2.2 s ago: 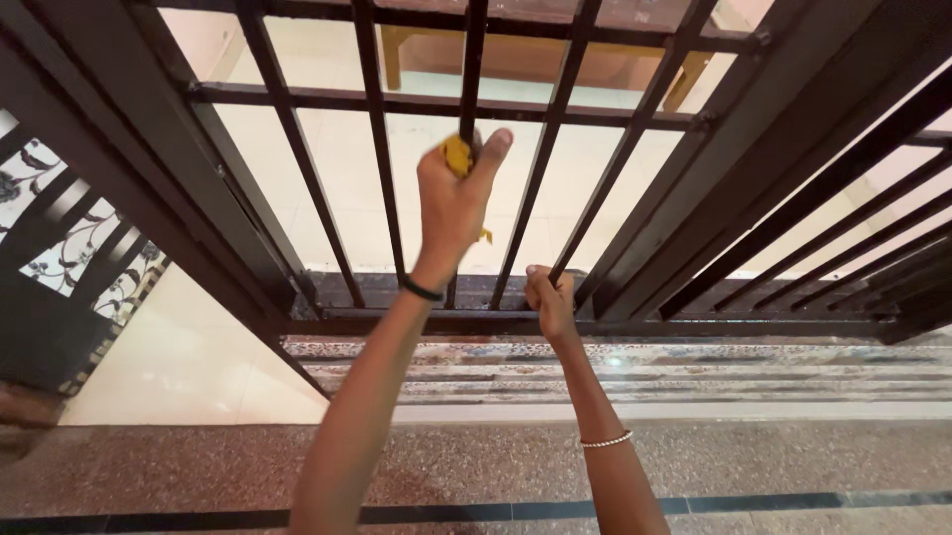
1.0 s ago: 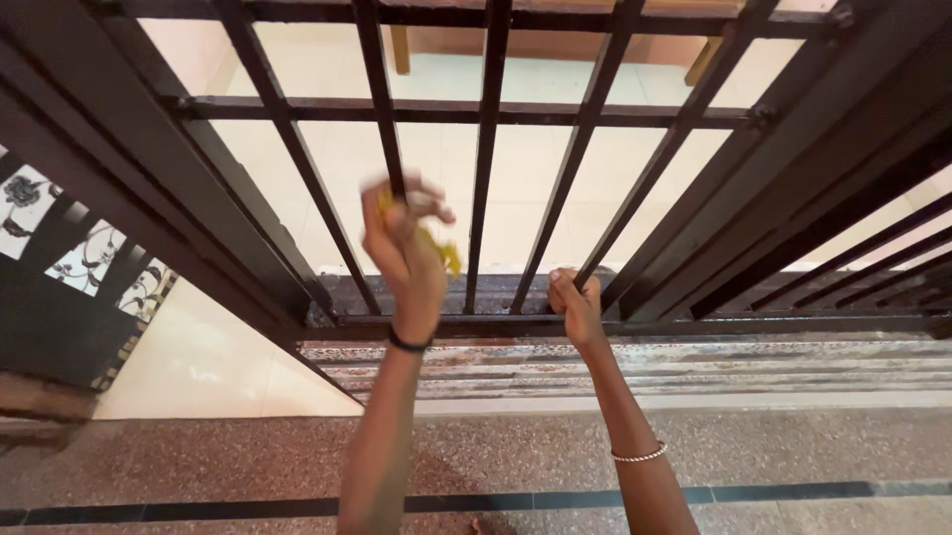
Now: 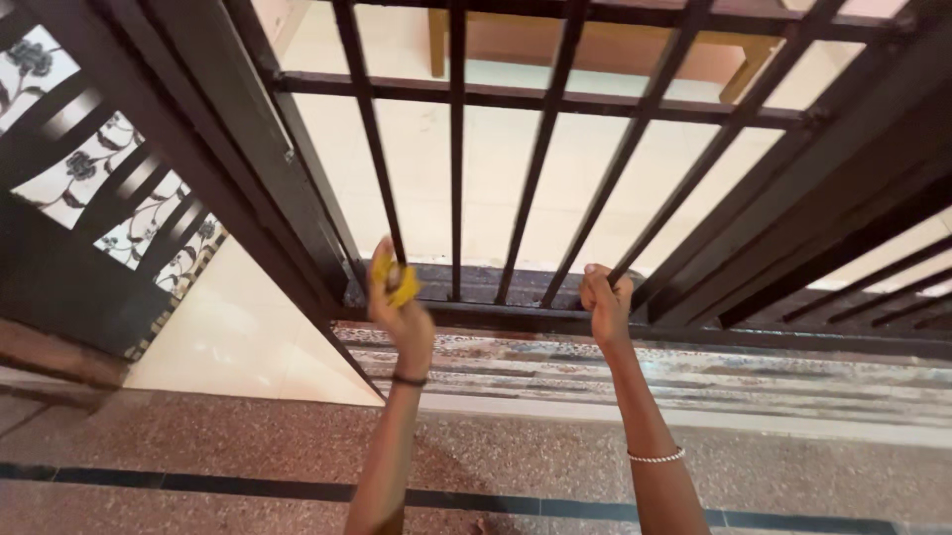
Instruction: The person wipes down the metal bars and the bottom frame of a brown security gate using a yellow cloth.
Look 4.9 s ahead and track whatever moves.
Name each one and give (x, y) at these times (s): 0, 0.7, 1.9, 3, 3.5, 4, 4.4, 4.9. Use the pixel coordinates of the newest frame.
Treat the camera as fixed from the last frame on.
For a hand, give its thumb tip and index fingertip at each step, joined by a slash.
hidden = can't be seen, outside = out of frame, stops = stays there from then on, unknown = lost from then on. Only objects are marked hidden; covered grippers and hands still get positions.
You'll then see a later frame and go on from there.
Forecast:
yellow cloth: (397, 279) (414, 281) (362, 303) (528, 329) (491, 340) (554, 311) (540, 224) (520, 314)
left hand: (401, 270)/(385, 241) (411, 275)/(404, 269) (362, 311)/(355, 292) (591, 345)/(567, 308) (504, 350)/(519, 332) (546, 297)/(546, 274) (551, 218)/(541, 213) (517, 306)/(508, 275)
right hand: (593, 271)/(602, 301) (588, 270)/(600, 299) (593, 277)/(602, 306) (589, 276)/(596, 304) (596, 294)/(601, 318) (578, 342)/(604, 298) (593, 346)/(603, 310) (595, 349)/(597, 319)

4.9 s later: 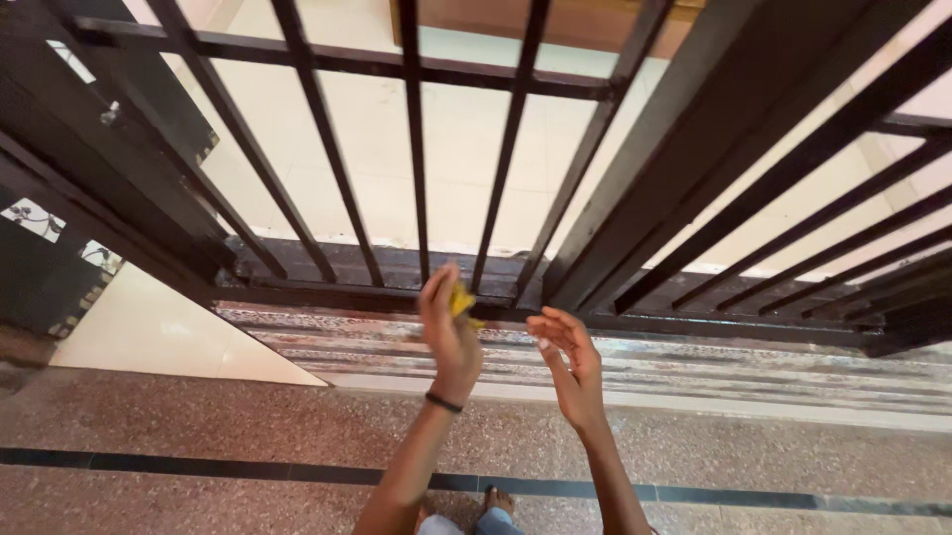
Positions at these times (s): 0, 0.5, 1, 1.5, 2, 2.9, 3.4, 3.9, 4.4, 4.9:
yellow cloth: (461, 303) (433, 234) (427, 296) (477, 263) (460, 300) (448, 305) (495, 297) (449, 289) (468, 278) (413, 288)
left hand: (457, 295)/(450, 262) (442, 224)/(436, 225) (432, 294)/(423, 259) (479, 248)/(478, 225) (452, 297)/(442, 261) (455, 288)/(442, 255) (503, 283)/(499, 272) (455, 263)/(443, 232) (472, 245)/(462, 241) (417, 254)/(409, 224)
right hand: (541, 338)/(544, 307) (508, 358)/(497, 345) (491, 358)/(480, 348) (508, 357)/(498, 347) (519, 342)/(507, 331) (503, 297)/(531, 240) (501, 276)/(497, 251) (517, 272)/(507, 254) (526, 275)/(512, 263) (536, 275)/(525, 263)

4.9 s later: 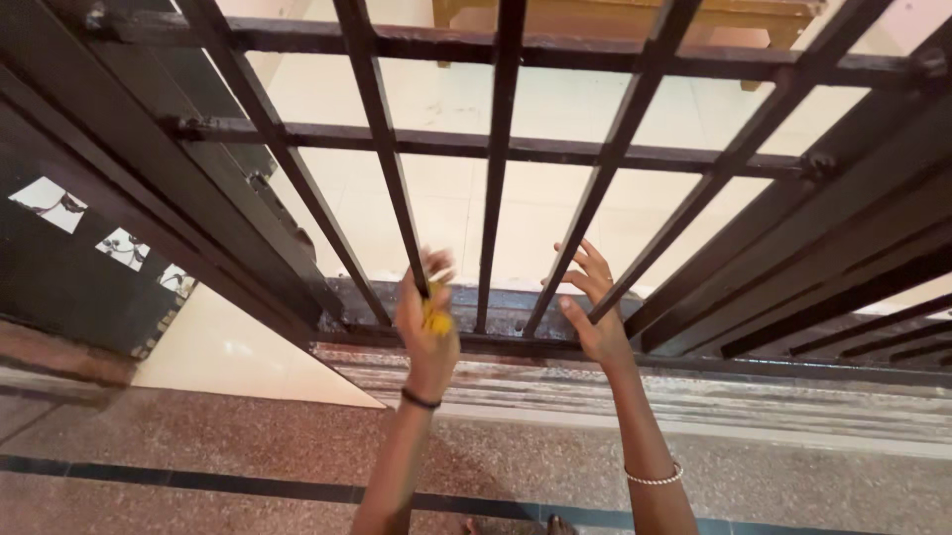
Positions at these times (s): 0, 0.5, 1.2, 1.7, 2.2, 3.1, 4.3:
yellow cloth: (436, 317) (441, 310) (378, 256) (372, 351) (318, 237) (369, 274) (465, 298)
left hand: (440, 282)/(432, 252) (448, 271)/(447, 257) (370, 209)/(332, 177) (355, 336)/(357, 311) (298, 194)/(261, 173) (381, 218)/(357, 191) (450, 261)/(410, 248)

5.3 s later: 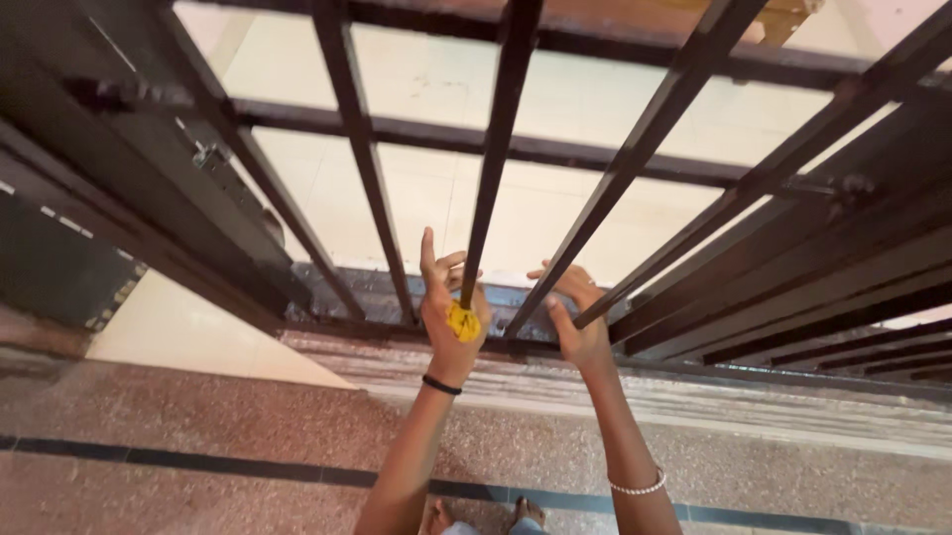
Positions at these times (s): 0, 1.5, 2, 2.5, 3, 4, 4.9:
yellow cloth: (464, 321) (578, 288) (498, 321) (563, 340) (599, 301) (489, 313) (478, 361)
left hand: (477, 262)/(423, 224) (609, 221)/(556, 165) (521, 281)/(487, 239) (475, 342)/(442, 300) (490, 266)/(483, 267) outside (378, 485)/(374, 465)
right hand: (548, 293)/(535, 280) (580, 414)/(586, 367) (521, 362)/(517, 343) (564, 335)/(575, 310) (615, 312)/(590, 279) (473, 351)/(499, 322) (470, 411)/(503, 374)

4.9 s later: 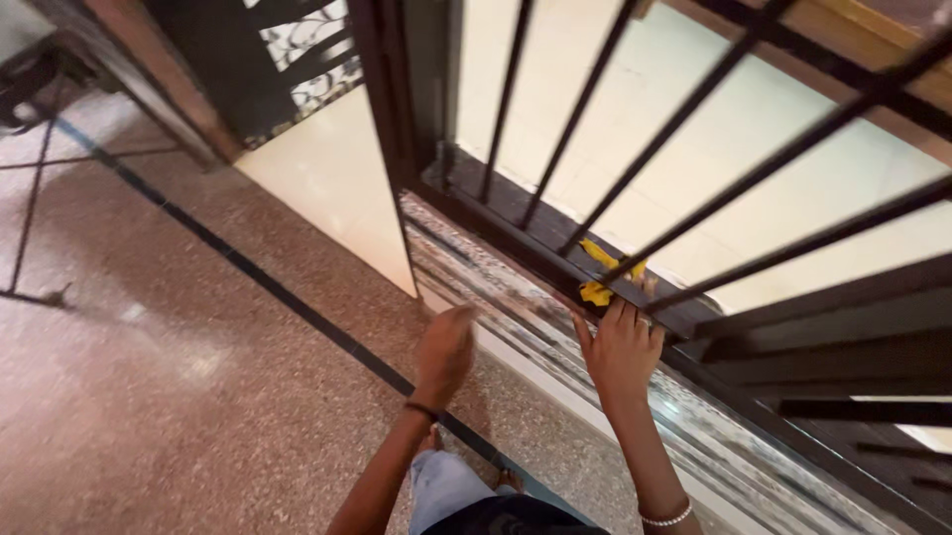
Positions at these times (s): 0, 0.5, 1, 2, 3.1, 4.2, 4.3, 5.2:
yellow cloth: (607, 276) (580, 243) (545, 179) (585, 42) (657, 79) (495, 85) (492, 115) (628, 256)
left hand: (470, 329)/(474, 314) (577, 300)/(603, 271) (533, 217)/(552, 194) (587, 39)/(589, 11) (675, 46)/(684, 33) (502, 61)/(500, 53) (490, 96)/(491, 91) (640, 289)/(664, 275)
right hand: (577, 313)/(622, 298) (578, 308)/(595, 265) (641, 296)/(687, 240) (636, 287)/(686, 233) (639, 292)/(689, 241) (639, 295)/(689, 243) (638, 293)/(688, 242) (651, 308)/(669, 290)

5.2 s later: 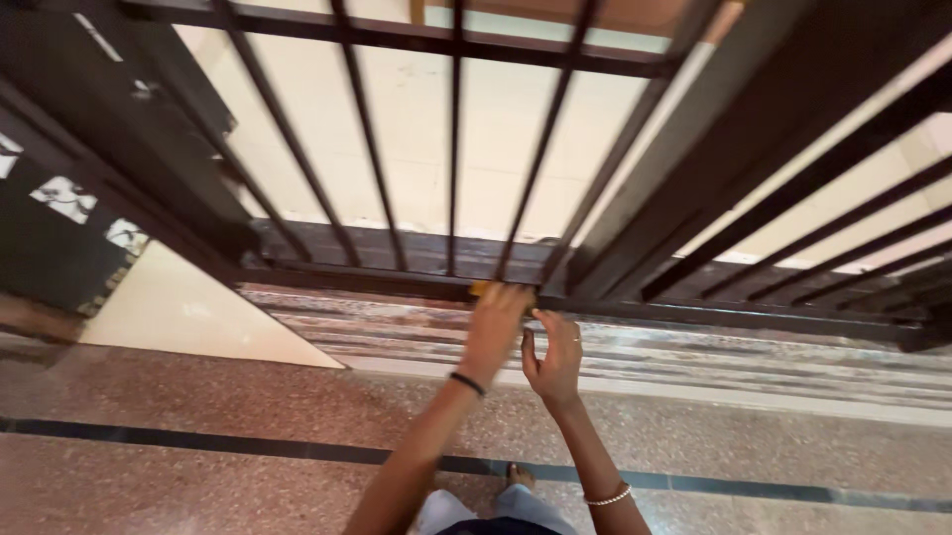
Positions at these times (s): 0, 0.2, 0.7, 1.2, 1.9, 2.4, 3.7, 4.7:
yellow cloth: (491, 290) (449, 294) (434, 281) (470, 256) (544, 299) (598, 315) (639, 325) (708, 253)
left hand: (516, 312)/(528, 290) (434, 298)/(441, 282) (422, 302)/(418, 289) (414, 336)/(419, 325) (389, 308)/(393, 297) (389, 303)/(385, 280) (397, 254)/(334, 213) (393, 251)/(341, 211)
right hand: (531, 332)/(534, 311) (540, 331)/(539, 318) (431, 345)/(437, 303) (474, 302)/(476, 262) (545, 312)/(544, 283) (614, 321)/(612, 304) (649, 319)/(660, 317) (738, 243)/(704, 236)

